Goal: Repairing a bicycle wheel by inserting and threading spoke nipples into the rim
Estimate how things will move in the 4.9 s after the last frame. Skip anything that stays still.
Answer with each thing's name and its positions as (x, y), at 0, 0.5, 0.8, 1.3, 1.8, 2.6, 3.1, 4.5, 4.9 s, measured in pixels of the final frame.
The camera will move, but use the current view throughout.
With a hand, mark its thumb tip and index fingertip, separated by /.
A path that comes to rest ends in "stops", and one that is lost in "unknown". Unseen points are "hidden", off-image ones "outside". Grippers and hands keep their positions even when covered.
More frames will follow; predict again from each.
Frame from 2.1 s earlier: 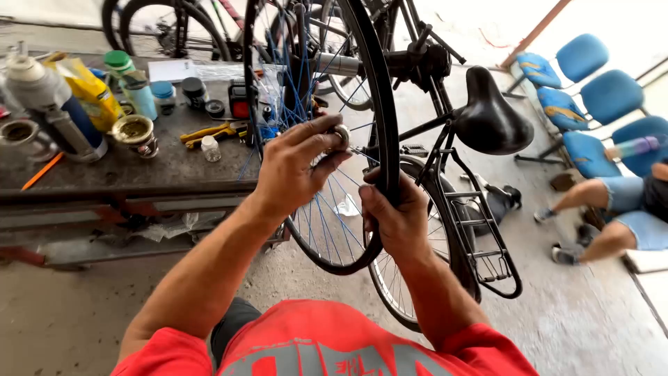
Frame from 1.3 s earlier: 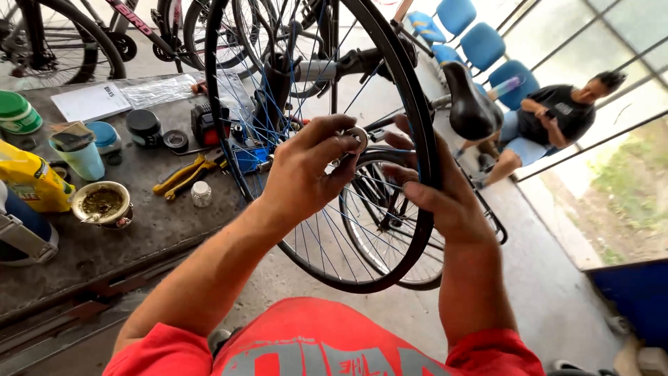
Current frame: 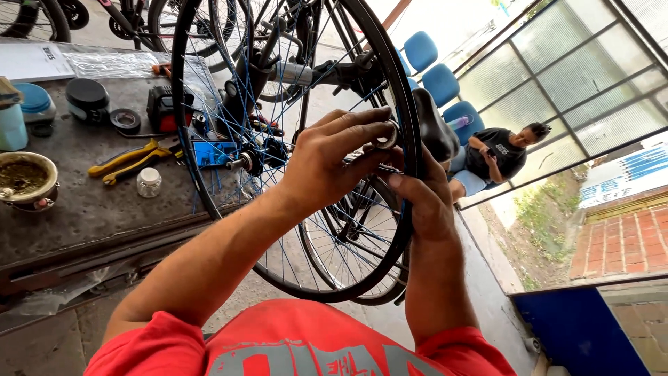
black bicycle wheel with blue spokes: (290, 138) (283, 136) (284, 137) (284, 144) (289, 144) (304, 150) (345, 186) outside outside
round silver spoke wrench: (384, 135) (387, 130) (380, 134) (369, 105) (372, 117) (372, 161) (402, 185) outside (217, 350)
left hand: (390, 149)/(394, 129) (386, 137)/(391, 121) (378, 122)/(382, 135) (384, 125)/(371, 84) (379, 141)/(376, 105) (375, 188)/(367, 171) (411, 203)/(406, 177) outside (216, 348)/(223, 349)
right hand: (391, 181)/(388, 132) (392, 178)/(416, 111) (391, 181)/(412, 113) (394, 233)/(412, 179) (385, 245)/(410, 197) (407, 162)/(407, 99) (432, 256)/(437, 191) outside (311, 350)/(281, 309)

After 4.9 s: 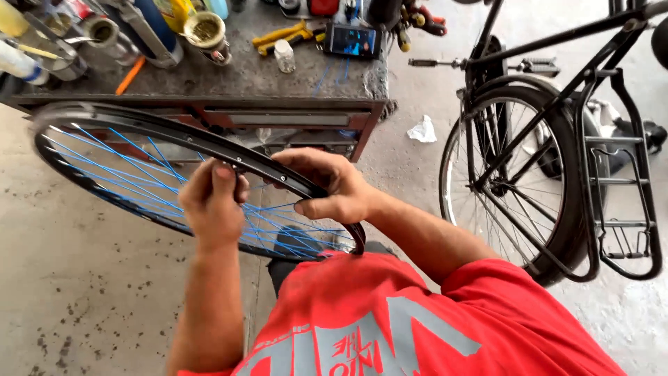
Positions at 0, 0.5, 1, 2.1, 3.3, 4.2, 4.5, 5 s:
black bicycle wheel with blue spokes: (198, 183) (228, 193) (221, 248) (167, 137) (230, 131) (209, 161) (196, 153) (208, 166)
round silver spoke wrench: (227, 169) (249, 185) (173, 256) (178, 223) hidden hidden hidden (283, 209)
metal drawer with red compartments: (287, 118) (287, 118) (288, 133) (275, 146) stops
left hand: (219, 162)/(239, 176) (238, 182)/(246, 188) (153, 255)/(178, 243) (180, 205)/(208, 226) (320, 142)/(316, 136) (298, 179)/(284, 161) (256, 230)/(288, 200) (289, 234)/(276, 210)
right hand: (294, 211)/(277, 158) (320, 135)/(315, 134) (332, 133)/(332, 134) (341, 198)/(336, 188) (289, 139)/(278, 27) (308, 272)/(319, 191) (315, 312)/(302, 242) (319, 304)/(332, 220)

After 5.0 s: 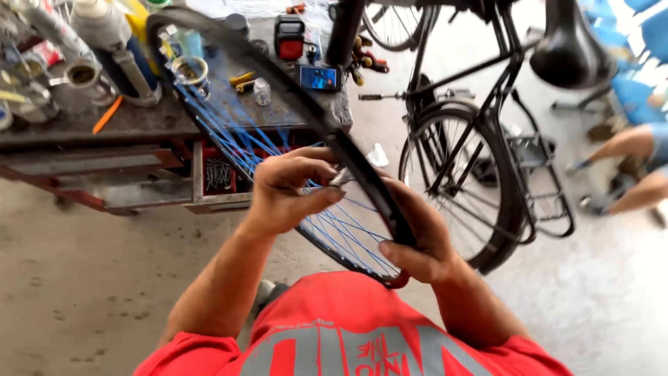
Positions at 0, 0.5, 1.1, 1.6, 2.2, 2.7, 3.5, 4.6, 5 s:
black bicycle wheel with blue spokes: (280, 151) (284, 145) (310, 125) (324, 117) (317, 130) (308, 134) (328, 130) (330, 139) (317, 133)
round silver spoke wrench: (340, 178) (314, 101) (311, 110) (319, 124) (326, 110) (341, 110) (362, 125) (317, 72) (310, 81)
left hand: (346, 196)/(334, 180) (335, 111)/(314, 93) (313, 117)/(304, 91) (325, 131)/(325, 114) (347, 131)/(325, 116) (353, 132)/(340, 102) (361, 113)/(363, 129) (328, 89)/(311, 66) (316, 99)/(306, 78)
right hand: (374, 249)/(377, 181) (397, 237)/(409, 171) (380, 249)/(384, 195) (380, 256)/(393, 211) (389, 188)/(392, 113) (390, 205)/(395, 136) (408, 218)/(419, 158) (406, 235)/(419, 181) (391, 236)/(404, 188)

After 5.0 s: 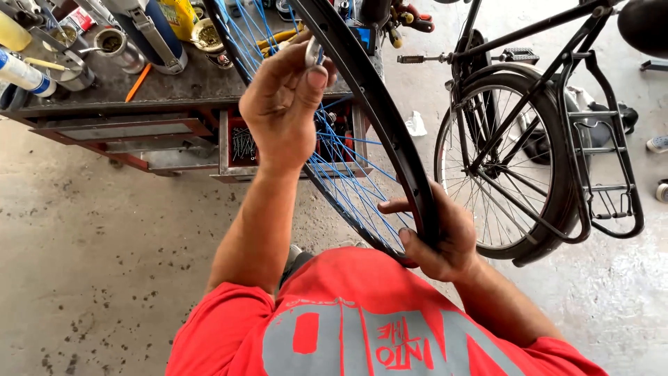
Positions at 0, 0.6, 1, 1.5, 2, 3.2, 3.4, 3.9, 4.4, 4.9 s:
black bicycle wheel with blue spokes: (324, 117) (331, 114) (341, 105) (332, 112) (330, 131) (324, 112) (323, 116) (330, 118) (322, 132) (327, 129)
round silver spoke wrench: (314, 55) (340, 71) (367, 80) hidden hidden (363, 64) (360, 63) (376, 86) (373, 104) (365, 104)
left hand: (321, 78)/(310, 52) (339, 49)/(336, 80) (370, 64)/(368, 97) (379, 113)/(393, 57) unknown
right hand: (405, 233)/(424, 182) (407, 236)/(435, 196) (431, 239)/(450, 180) (386, 139)/(393, 49) (375, 119)/(381, 100) (413, 206)/(447, 147) (408, 207)/(441, 148) (396, 153)/(417, 52) (378, 163)/(395, 81) (404, 174)/(420, 86)

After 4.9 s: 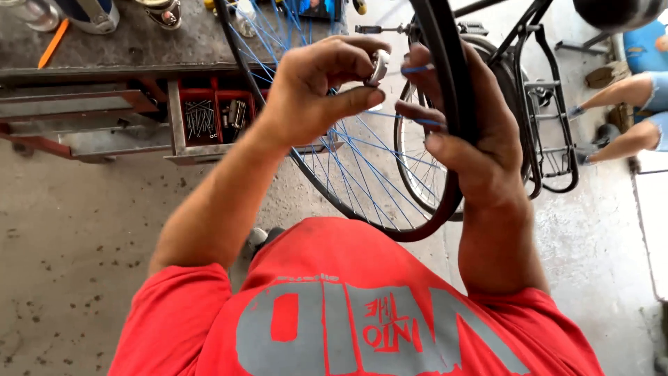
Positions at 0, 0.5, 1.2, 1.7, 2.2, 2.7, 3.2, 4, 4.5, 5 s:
black bicycle wheel with blue spokes: (339, 96) (332, 90) (327, 92) (323, 93) (318, 84) (331, 88) (343, 100) (323, 93) (325, 103) (334, 98)
round silver spoke wrench: (378, 68) (378, 26) (375, 27) (375, 17) (370, 10) (375, 29) (367, 22) (354, 10) hidden hidden
left hand: (379, 97)/(370, 72) (394, 52)/(378, 13) (386, 34)/(374, 13) (382, 40)/(376, 7) (378, 16)/(366, 12) (383, 40)/(372, 21) (374, 37)/(364, 61) (377, 23)/(348, 10) (367, 21)/(355, 25) (339, 14)/(342, 17)
right hand: (431, 141)/(447, 45) (418, 185)/(449, 119) (408, 188)/(440, 120) (409, 185)/(441, 117) (410, 170)/(447, 102) (401, 151)/(429, 53) (393, 88)/(400, 42) (415, 161)/(440, 91) (413, 166)/(437, 95) (412, 168)/(436, 100)

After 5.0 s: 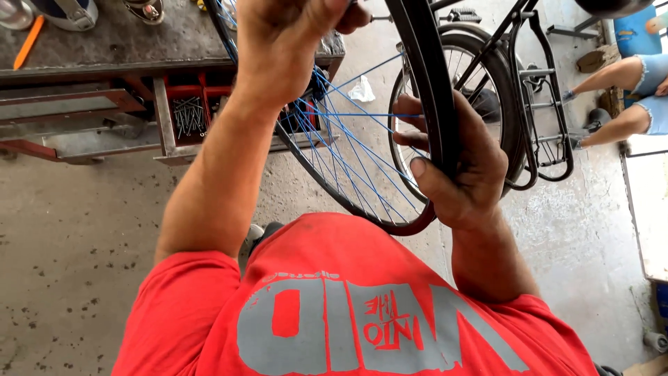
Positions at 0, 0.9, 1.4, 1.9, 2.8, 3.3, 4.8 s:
black bicycle wheel with blue spokes: (334, 89) (317, 78) (322, 76) (325, 76) (329, 83) (300, 81) (309, 71)
round silver spoke wrench: hidden hidden hidden hidden (399, 66) outside (361, 26)
right hand: (416, 161)/(441, 89) (419, 182)/(451, 124) (409, 184)/(440, 127) (401, 191)/(435, 138) (428, 96)/outside (407, 137)/(432, 71) (410, 164)/(433, 113)

